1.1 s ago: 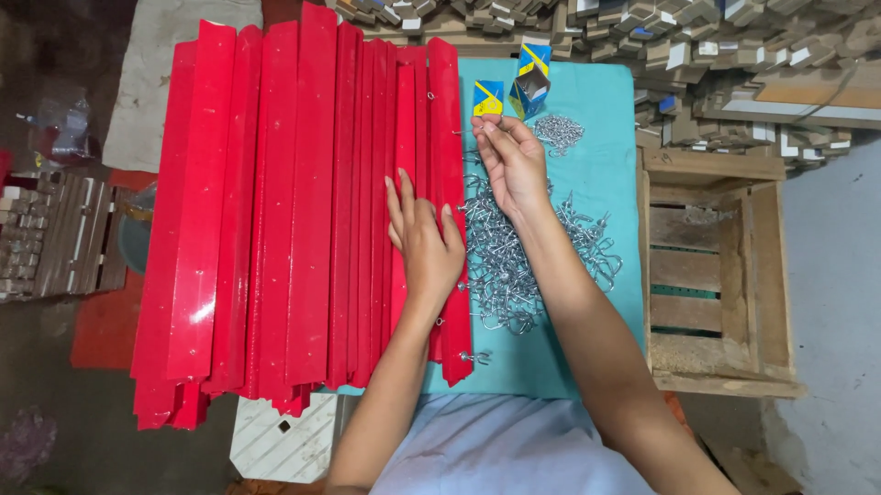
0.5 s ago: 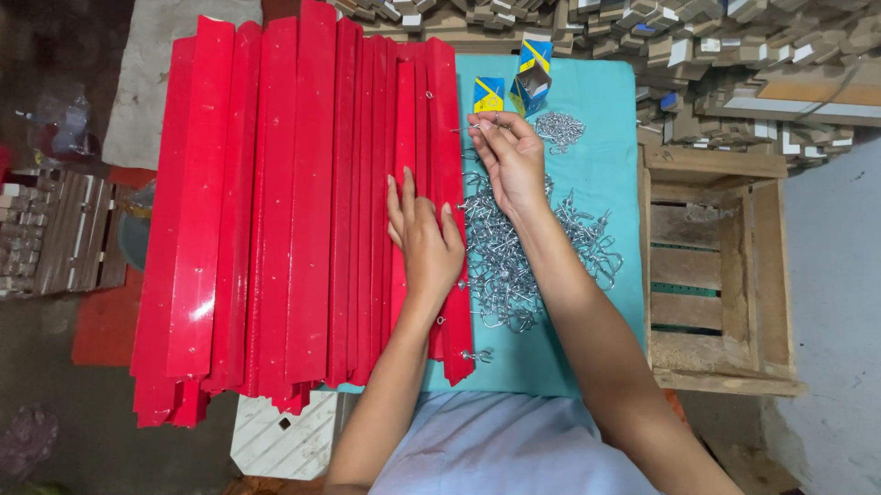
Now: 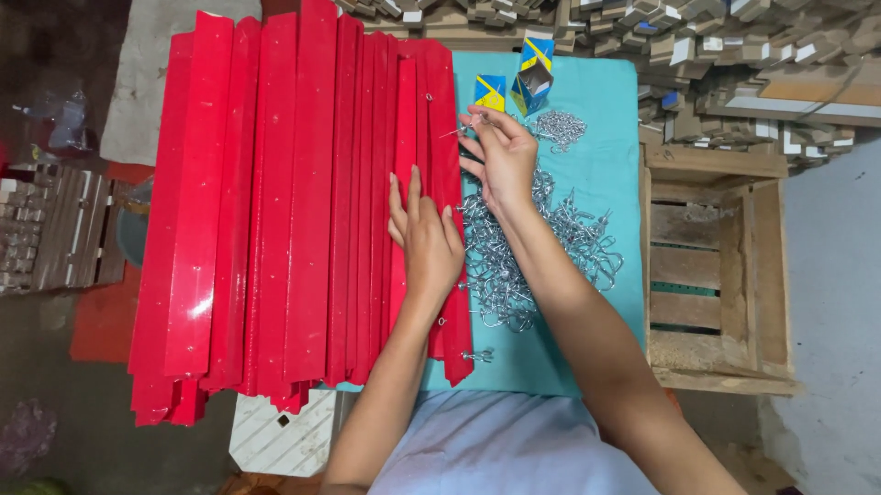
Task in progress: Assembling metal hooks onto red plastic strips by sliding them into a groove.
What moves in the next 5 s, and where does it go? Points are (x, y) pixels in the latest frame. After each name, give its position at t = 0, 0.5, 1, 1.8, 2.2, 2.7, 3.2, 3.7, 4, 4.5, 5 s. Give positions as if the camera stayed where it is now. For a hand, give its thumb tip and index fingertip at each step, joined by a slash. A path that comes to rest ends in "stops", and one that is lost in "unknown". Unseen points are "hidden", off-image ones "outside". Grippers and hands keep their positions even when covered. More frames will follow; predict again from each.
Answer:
metal hook: (465, 128) (465, 129) (465, 122) (486, 140) stops
metal hook: hidden hidden hidden hidden hidden hidden hidden hidden hidden (598, 283) (608, 262)
right hand: (477, 117)/(475, 108) (473, 117)/(472, 113) (465, 115)/(462, 102) (544, 120)/(540, 106) (529, 165)/(527, 156) (531, 162)/(526, 156) (528, 197)/(529, 186) (615, 215)/(605, 207) (611, 232)/(608, 217) (600, 281)/(615, 289) (607, 255)/(608, 247)

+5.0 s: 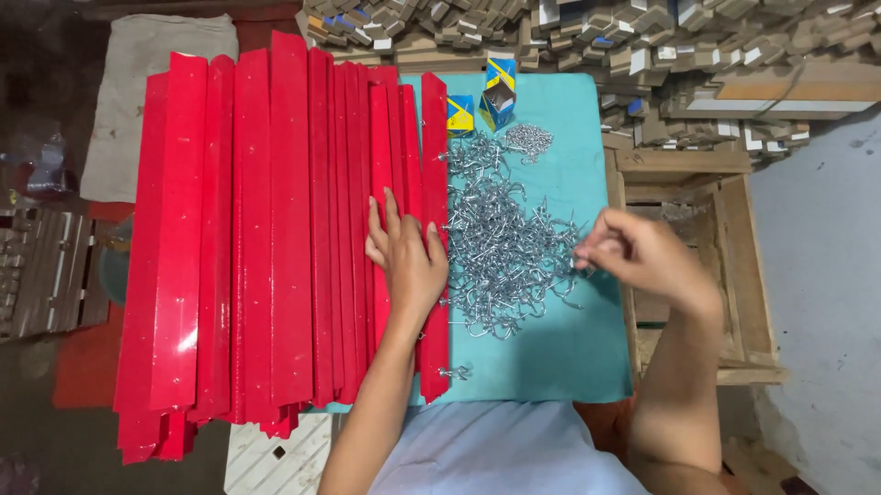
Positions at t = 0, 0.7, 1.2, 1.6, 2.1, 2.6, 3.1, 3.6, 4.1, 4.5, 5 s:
metal hook: (580, 264) (454, 92) (458, 93) (464, 94) (466, 98) (461, 102) (453, 104) (446, 103) (451, 102) (456, 94) (455, 93)
left hand: (433, 230)/(425, 239) (432, 231)/(425, 241) (433, 231)/(428, 242) (435, 232)/(431, 241) (437, 240)/(431, 247) (435, 242)/(431, 248) (432, 246)/(435, 262) (434, 248)/(432, 253) (437, 249)/(435, 254) (428, 244)/(430, 256) (428, 243)/(430, 257)
right hand: (578, 257)/(579, 250) (459, 91)/(465, 83) (470, 93)/(468, 86) (477, 89)/(475, 83) (482, 97)/(479, 91) (473, 97)/(469, 94) (457, 98)/(455, 97) (448, 95)/(446, 91) (442, 107)/(443, 103) (441, 125)/(448, 57) (452, 90)/(457, 93)

